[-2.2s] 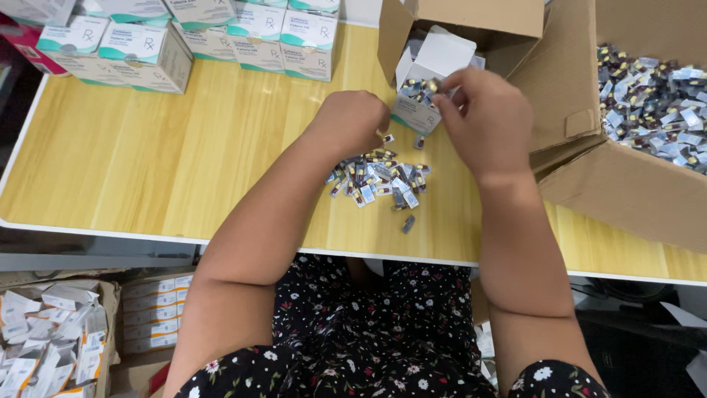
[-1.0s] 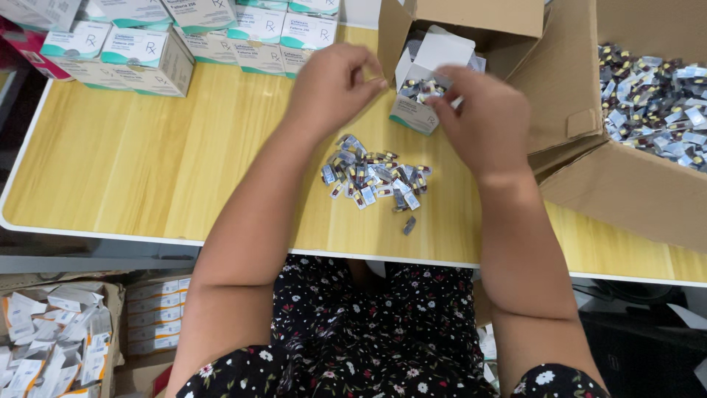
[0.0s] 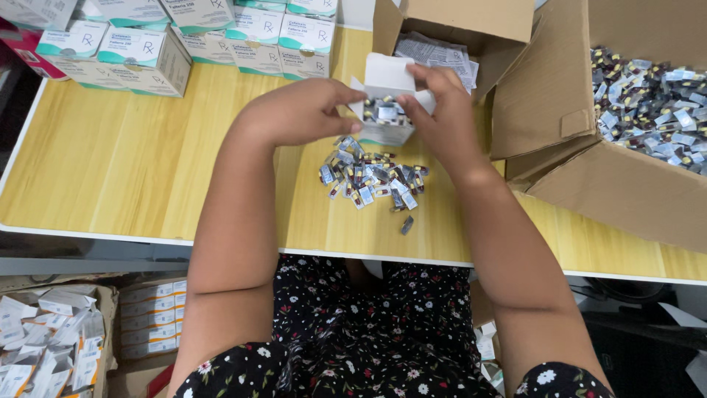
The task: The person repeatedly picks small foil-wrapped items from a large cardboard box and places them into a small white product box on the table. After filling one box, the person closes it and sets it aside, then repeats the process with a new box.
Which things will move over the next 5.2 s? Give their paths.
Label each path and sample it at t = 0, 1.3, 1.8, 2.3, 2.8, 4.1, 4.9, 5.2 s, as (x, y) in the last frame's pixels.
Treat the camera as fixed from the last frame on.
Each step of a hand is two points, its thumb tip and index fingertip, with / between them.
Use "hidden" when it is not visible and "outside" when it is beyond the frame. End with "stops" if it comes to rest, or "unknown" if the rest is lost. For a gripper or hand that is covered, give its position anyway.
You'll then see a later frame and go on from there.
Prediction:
small open white product box: (387, 108) (358, 75) stops
left hand: (358, 130)/(360, 97) (311, 141)/(325, 114) (345, 162)/(349, 143) (373, 79)/(374, 58) (343, 84)/(346, 77) (360, 68)/(362, 55) (347, 142)/(348, 134) (353, 156)/(348, 138)
right hand: (400, 100)/(408, 72) (387, 154)/(386, 129) (387, 145)/(384, 129) (396, 127)/(391, 106) (372, 148)/(374, 142) (387, 141)/(386, 138) (379, 153)/(377, 147) (381, 104)/(390, 80)

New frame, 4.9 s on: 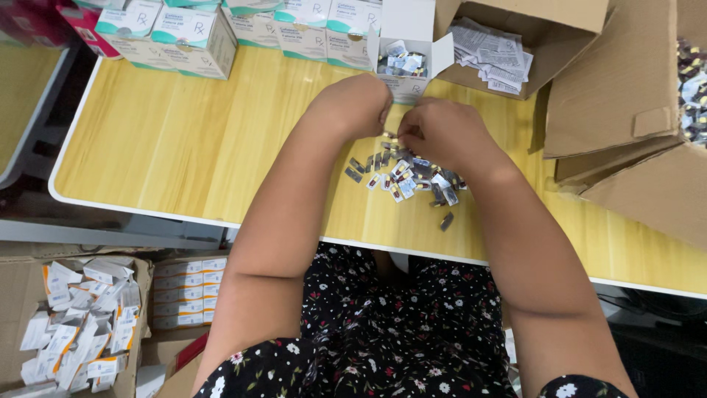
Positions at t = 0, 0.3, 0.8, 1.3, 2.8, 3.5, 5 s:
left hand: (372, 131)/(373, 123) (378, 145)/(373, 127) (375, 128)/(373, 120) (378, 47)/(382, 38) (381, 99)/(381, 89) (368, 161)/(367, 147) (355, 183)/(354, 156)
right hand: (405, 143)/(404, 137) (411, 91)/(422, 66) (411, 153)/(398, 138) (405, 86)/(415, 80) (421, 148)/(419, 127) (443, 49)/(459, 44) (456, 64)/(436, 46)

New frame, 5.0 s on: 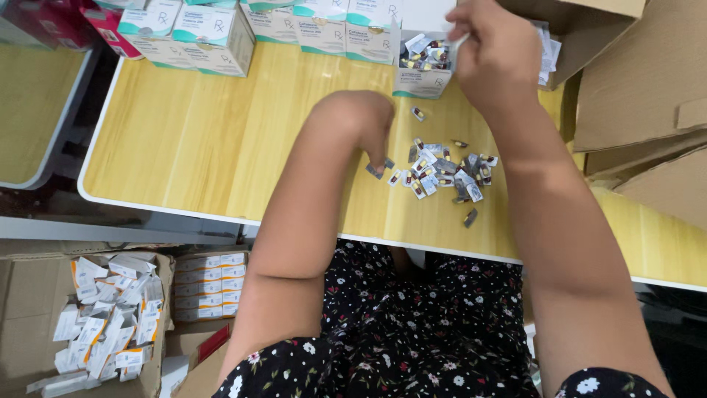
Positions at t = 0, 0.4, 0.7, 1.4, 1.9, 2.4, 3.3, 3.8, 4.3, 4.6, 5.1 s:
bunch of foil-wrapped capsules: (444, 171) (444, 171) (444, 171) (444, 171) (444, 171) (444, 171) (444, 171) (465, 180) (412, 149) (403, 156) (402, 152)
foil-wrapped capsule: (470, 218) (470, 218) (470, 218) (470, 218) (470, 218) (470, 218) (470, 218) (480, 190) (485, 170) (479, 166) (450, 44)
left hand: (369, 171)/(368, 142) (364, 156)/(370, 145) (369, 137)/(375, 135) (382, 115)/(392, 97) (385, 148)/(392, 144) (389, 147)/(395, 143) (410, 150)/(416, 104) (474, 199)/(486, 170) (403, 173)/(428, 123) (405, 163)/(419, 134) (402, 125)/(413, 124)
right hand: (476, 40)/(455, 22) (405, 114)/(413, 109) (413, 78)/(423, 75) (416, 137)/(409, 123) (438, 43)/(460, 35) (427, 126)/(429, 115) (455, 76)/(456, 62) (463, 82)/(461, 67) (485, 138)/(478, 122) (494, 177)/(483, 163) (453, 45)/(452, 35)

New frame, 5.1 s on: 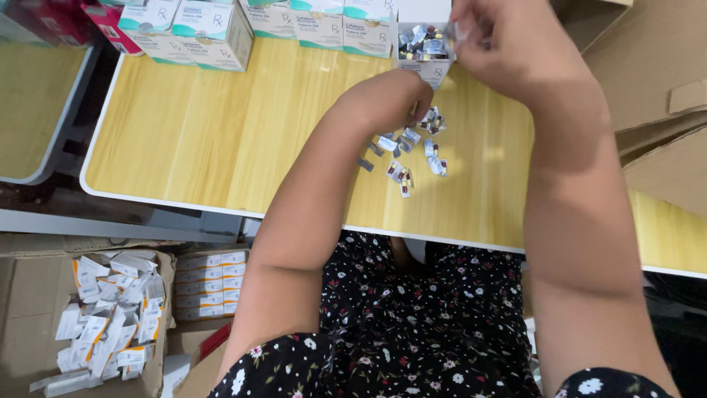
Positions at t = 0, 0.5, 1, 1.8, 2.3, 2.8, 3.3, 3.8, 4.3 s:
left hand: (406, 118)/(417, 117) (420, 97)/(419, 81) (399, 111)/(415, 102) (367, 121)/(381, 97) (383, 96)/(388, 95) (377, 102)/(388, 86) (380, 130)/(384, 106) (406, 31)/(396, 13) (385, 33)/(391, 29)
right hand: (457, 34)/(456, 25) (427, 124)/(425, 97) (449, 50)/(453, 52) (434, 119)/(431, 102) (448, 42)/(465, 16) (405, 126)/(404, 104) (428, 47)/(446, 33) (435, 50)/(440, 32) (442, 51)/(414, 35)

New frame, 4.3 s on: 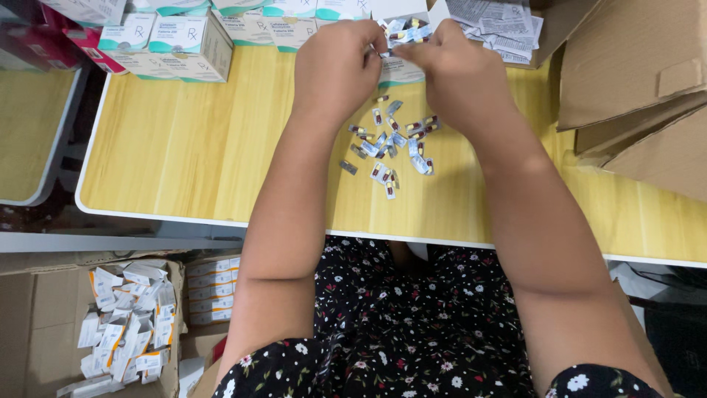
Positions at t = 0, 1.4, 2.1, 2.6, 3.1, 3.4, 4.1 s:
left hand: (372, 51)/(377, 47) (391, 43)/(389, 34) (362, 117)/(374, 98) (366, 124)/(368, 115) (387, 88)/(388, 87) (386, 28)/(385, 7) (349, 139)/(350, 124)
right hand: (427, 63)/(399, 51) (432, 126)/(426, 109) (423, 58)/(440, 18) (435, 124)/(431, 115) (443, 46)/(450, 16) (444, 49)/(456, 44) (437, 137)/(436, 127)

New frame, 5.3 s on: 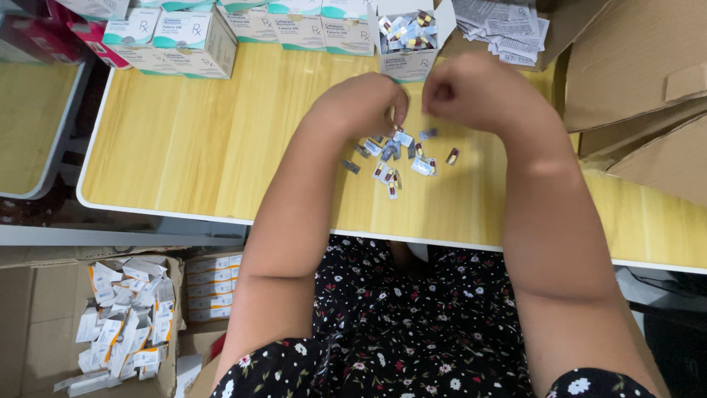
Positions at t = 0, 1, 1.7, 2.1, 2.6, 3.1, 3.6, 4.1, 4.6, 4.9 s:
foil-wrapped capsule: (428, 134) (437, 88) hidden hidden hidden hidden hidden hidden hidden hidden
foil-wrapped capsule: (403, 138) (403, 138) (403, 138) (403, 138) (406, 109) hidden hidden hidden hidden hidden
foil-wrapped capsule: hidden hidden (413, 150) (413, 150) (413, 150) (413, 150) (410, 149) (411, 117) hidden hidden
left hand: (384, 136)/(394, 123) (382, 63)/(388, 59) (371, 132)/(373, 123) (371, 126)/(376, 117) (380, 22)/(372, 19) (367, 135)/(384, 117) (373, 140)/(376, 127) (365, 41)/(364, 24) (375, 94)/(378, 84) (372, 167)/(383, 132)
right hand: (438, 106)/(430, 101) (442, 72)/(442, 56) (431, 47)/(448, 18) (433, 157)/(418, 132) (418, 124)/(418, 105) (435, 109)/(424, 96) (411, 153)/(425, 135) (418, 124)/(426, 114) (435, 59)/(455, 53) (468, 167)/(454, 147)

